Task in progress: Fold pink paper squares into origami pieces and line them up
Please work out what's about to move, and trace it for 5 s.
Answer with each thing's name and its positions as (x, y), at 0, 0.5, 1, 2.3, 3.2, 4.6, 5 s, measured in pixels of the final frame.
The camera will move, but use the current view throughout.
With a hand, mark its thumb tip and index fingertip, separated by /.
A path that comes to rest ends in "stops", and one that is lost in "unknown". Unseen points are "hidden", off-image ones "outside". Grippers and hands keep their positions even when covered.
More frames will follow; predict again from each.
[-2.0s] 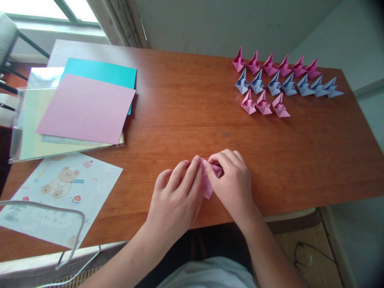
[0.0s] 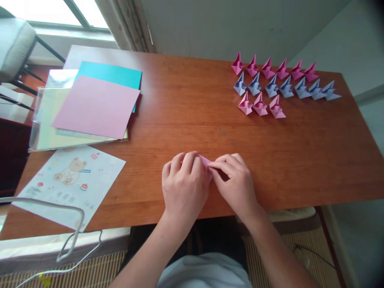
pink folded origami paper: (205, 166) (203, 173) (198, 172) (196, 168) (197, 171) stops
left hand: (204, 165)/(203, 164) (194, 169)/(200, 164) (169, 173)/(187, 158) (211, 204)/(211, 177) (202, 208)/(198, 182) (194, 198)/(197, 181) (192, 194)/(196, 177)
right hand: (211, 167)/(207, 169) (211, 167)/(207, 168) (211, 166)/(208, 169) (212, 166)/(211, 171) (210, 166)/(212, 170) (210, 169)/(217, 172) (212, 168)/(214, 172)

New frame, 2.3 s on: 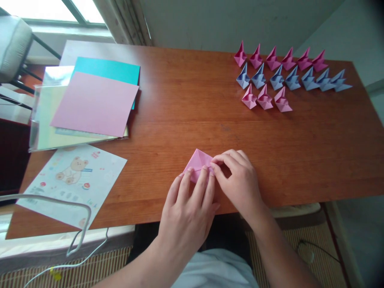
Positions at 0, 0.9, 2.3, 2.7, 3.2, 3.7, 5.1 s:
pink folded origami paper: (199, 166) (200, 169) (201, 168) (201, 168) (203, 168) (207, 180) (205, 159)
left hand: (214, 201)/(214, 175) (206, 206)/(201, 180) (197, 195)/(200, 178) (195, 192)/(199, 174) (194, 174)/(198, 180) (197, 167)/(204, 150) (199, 163)/(203, 160)
right hand: (215, 163)/(214, 168) (213, 163)/(215, 167) (212, 166)/(220, 169) (215, 165)/(217, 169) (196, 204)/(194, 200) (225, 178)/(212, 175) (215, 160)/(215, 164)

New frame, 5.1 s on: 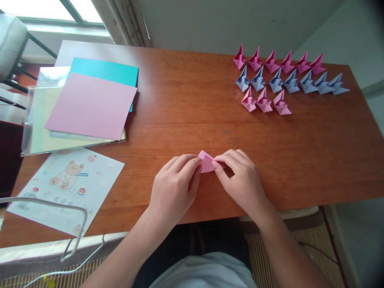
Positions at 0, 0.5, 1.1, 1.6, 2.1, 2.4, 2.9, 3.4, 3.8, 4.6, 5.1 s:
left hand: (198, 167)/(202, 164) (196, 166)/(202, 158) (197, 167)/(204, 163) (197, 169)/(204, 163) (206, 186)/(212, 164) (207, 183)/(209, 166) (199, 174)/(211, 163) (199, 176)/(208, 165) stops
right hand: (215, 163)/(214, 167) (213, 159)/(216, 167) (211, 156)/(216, 166) (208, 155)/(216, 166) (210, 155)/(215, 165) (221, 154)/(217, 155) (211, 158)/(213, 164) (210, 157)/(214, 163) (211, 157)/(212, 162) (212, 158)/(211, 159) (212, 159)/(211, 159)

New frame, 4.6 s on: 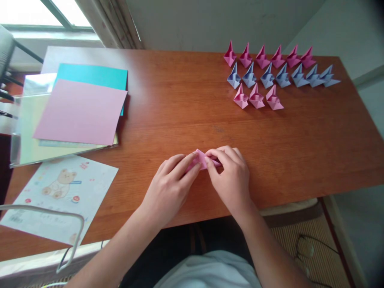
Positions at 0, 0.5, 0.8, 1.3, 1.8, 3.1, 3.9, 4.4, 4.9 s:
pink folded origami paper: (200, 161) (201, 161) (201, 160) (202, 161) (203, 161) (197, 163) (199, 163) (194, 170) (189, 166)
left hand: (193, 176)/(201, 166) (193, 175)/(202, 165) (190, 177)/(201, 166) (190, 177)/(200, 167) (205, 167)/(205, 163) (180, 170)/(194, 158) (194, 170)/(196, 150) (195, 177)/(195, 158) (191, 170)/(187, 155)
right hand: (207, 157)/(206, 158) (207, 158)/(206, 158) (208, 165)/(205, 157) (225, 162)/(216, 161) (213, 164)/(211, 162) (213, 165)/(211, 163) (215, 170)/(216, 173) (214, 170)/(215, 171) (228, 156)/(227, 177)

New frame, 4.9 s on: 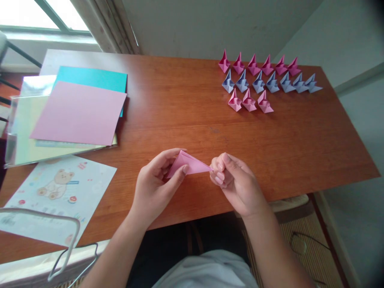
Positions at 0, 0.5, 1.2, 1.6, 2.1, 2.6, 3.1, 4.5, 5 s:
pink folded origami paper: (187, 164) (186, 163) (186, 162) (187, 162) (191, 162) (200, 155) (195, 166) (207, 163) (205, 163)
left hand: (189, 168)/(185, 154) (189, 166)/(183, 147) (188, 164)/(183, 146) (189, 165)/(185, 155) (186, 162)/(185, 170) (197, 163)/(192, 145) (191, 160)/(188, 157) (201, 178)/(207, 152) (206, 178)/(206, 154)
right hand: (223, 154)/(223, 174) (224, 153)/(226, 172) (217, 156)/(222, 159) (203, 163)/(207, 178) (210, 161)/(211, 176) (204, 162)/(202, 154) (202, 168)/(196, 164) (206, 164)/(203, 158) (207, 164)/(204, 162)

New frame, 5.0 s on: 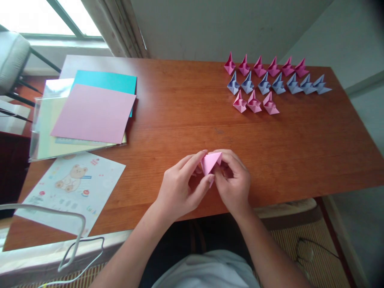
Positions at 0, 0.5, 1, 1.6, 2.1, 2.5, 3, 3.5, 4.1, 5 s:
pink folded origami paper: (209, 162) (202, 169) (200, 160) (201, 161) (206, 162) (207, 160) (212, 164) (214, 165) (209, 168) (202, 154)
left hand: (210, 177)/(210, 154) (193, 169)/(206, 153) (198, 162)/(203, 151) (208, 170)/(204, 159) (206, 172)/(202, 155) (209, 174)/(201, 155) (207, 174)/(207, 172) (206, 172)/(207, 172) (208, 174)/(209, 174) (198, 160)/(198, 169)
right hand: (212, 163)/(209, 161) (208, 167)/(204, 159) (214, 167)/(205, 160) (218, 169)/(206, 162) (212, 162)/(209, 156) (213, 163)/(213, 156) (211, 167)/(217, 154) (218, 165)/(218, 158) (210, 163)/(208, 166) (232, 153)/(221, 140)

